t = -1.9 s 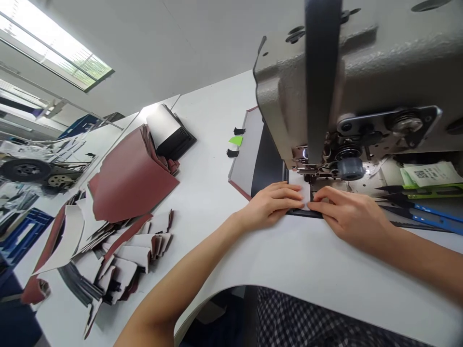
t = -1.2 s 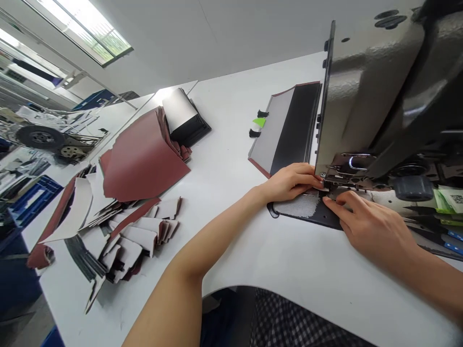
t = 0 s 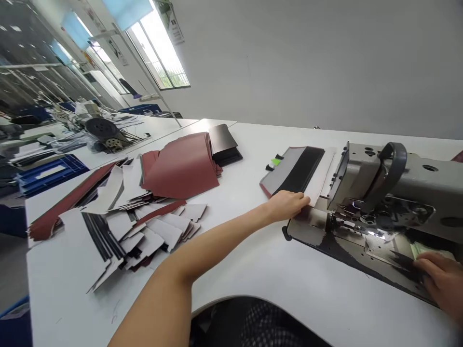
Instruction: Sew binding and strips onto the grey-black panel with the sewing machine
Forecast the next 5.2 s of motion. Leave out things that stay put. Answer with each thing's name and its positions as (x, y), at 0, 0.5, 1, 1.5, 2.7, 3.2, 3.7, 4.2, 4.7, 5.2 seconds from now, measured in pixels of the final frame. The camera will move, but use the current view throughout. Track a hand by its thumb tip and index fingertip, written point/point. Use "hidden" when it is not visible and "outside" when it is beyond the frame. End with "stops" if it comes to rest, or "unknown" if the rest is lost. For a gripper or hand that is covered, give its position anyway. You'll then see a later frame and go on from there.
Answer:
maroon panel with grey-black backing and clips: (300, 176) (264, 255) (259, 274) (266, 288) (270, 283) (190, 339) (231, 310) (236, 306) stops
blue-handled thread snips: hidden (350, 260) (321, 252) (332, 244) (322, 259) (322, 298) (322, 332) (315, 247) (322, 251) (328, 251)
left hand: (298, 206)/(303, 207) (268, 278)/(282, 267) (269, 304)/(276, 303) (277, 311)/(288, 301) (259, 310)/(261, 292) (114, 225)/(123, 209) (301, 245)/(305, 239) (300, 239)/(297, 243) (294, 238)/(300, 239) (300, 241)/(304, 241)

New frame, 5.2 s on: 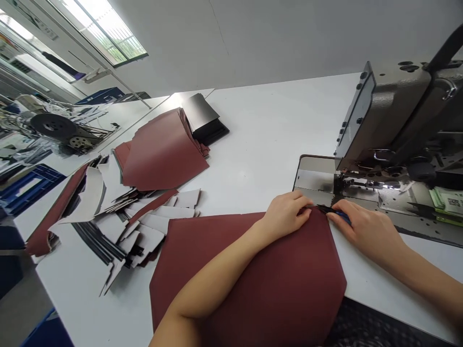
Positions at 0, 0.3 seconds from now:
blue-handled thread snips: (335, 212) (323, 209)

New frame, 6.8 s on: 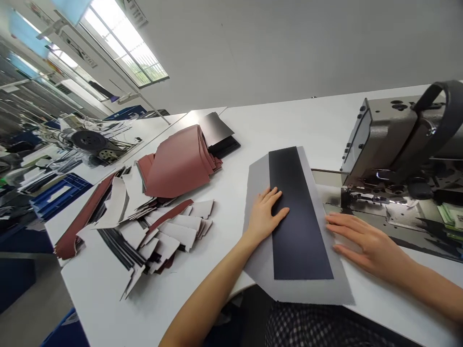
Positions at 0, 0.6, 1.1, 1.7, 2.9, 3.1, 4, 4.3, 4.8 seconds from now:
grey panel with black strip: (293, 218) (293, 221) (296, 188) (314, 163) stops
left hand: (286, 209)/(283, 194) (293, 215)/(286, 197) (327, 251)/(337, 237) (329, 212)/(342, 209) (330, 212)/(345, 209) (330, 211)/(343, 208) (304, 185)/(309, 178) (302, 185)/(308, 178) (308, 190)/(307, 177)
right hand: (338, 245)/(324, 231) (337, 247)/(323, 230) (367, 257)/(344, 250) (361, 226)/(345, 218) (361, 226)/(344, 218) (360, 226)/(345, 216) (362, 224)/(346, 215) (361, 224)/(348, 218) (361, 222)/(349, 218)

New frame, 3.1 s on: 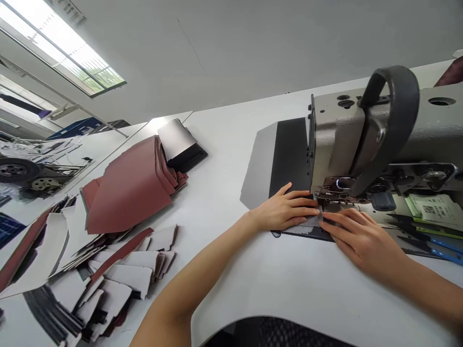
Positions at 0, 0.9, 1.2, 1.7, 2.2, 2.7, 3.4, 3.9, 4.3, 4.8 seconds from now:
left hand: (305, 221)/(319, 214) (276, 194)/(282, 185) (275, 194)/(280, 184) (281, 200)/(279, 184) (280, 200)/(279, 184) (276, 200)/(291, 205) (304, 218)/(299, 220) (293, 233)/(300, 209) (294, 229)/(299, 211) (282, 203)/(285, 192)
right hand: (337, 234)/(320, 225) (339, 232)/(322, 223) (337, 232)/(324, 226) (337, 231)/(325, 227) (339, 234)/(324, 225) (337, 220)/(334, 235) (324, 225)/(323, 226) (324, 224)/(314, 217) stops

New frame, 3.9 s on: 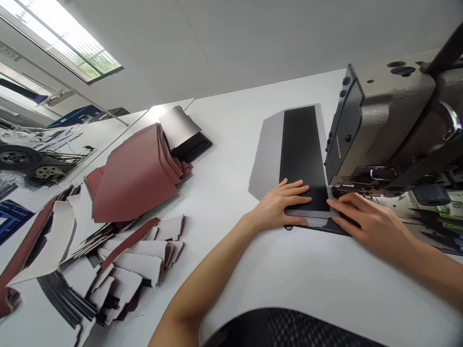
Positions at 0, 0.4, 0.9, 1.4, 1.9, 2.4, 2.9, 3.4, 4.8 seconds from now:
grey panel with black strip: (294, 161) (294, 161) (294, 160) (294, 160) (293, 161) (293, 159) (293, 159) (295, 158) (269, 242)
left hand: (306, 226)/(313, 201) (307, 222)/(311, 204) (294, 195)/(297, 183) (293, 193)/(297, 183) (323, 225)/(322, 212) (320, 209)/(312, 210) (316, 208)/(331, 209) (317, 210)/(333, 212) (328, 221)/(329, 208)
right hand: (340, 217)/(328, 211) (340, 217)/(327, 208) (341, 216)/(328, 208) (341, 216)/(328, 207) (343, 217)/(332, 214) (337, 213)/(342, 217) (347, 209)/(340, 209) (360, 216)/(337, 212) (356, 224)/(341, 218)

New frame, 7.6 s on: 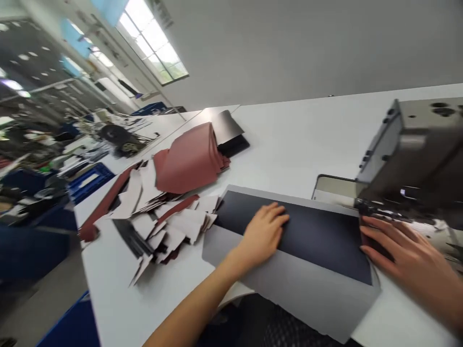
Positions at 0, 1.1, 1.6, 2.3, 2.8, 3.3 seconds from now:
grey panel with black strip: (289, 251) (289, 229) (285, 229) (284, 227) (287, 214) (288, 213)
left hand: (280, 228)/(289, 218) (356, 252)/(356, 226) (351, 252)/(357, 242) (351, 249)/(362, 250) (354, 231)/(363, 229) (360, 269)/(349, 252)
right hand: (374, 251)/(362, 242) (370, 235)/(359, 224) (370, 257)/(368, 265) (379, 242)/(360, 235) (370, 238)/(364, 238) (380, 254)/(362, 243)

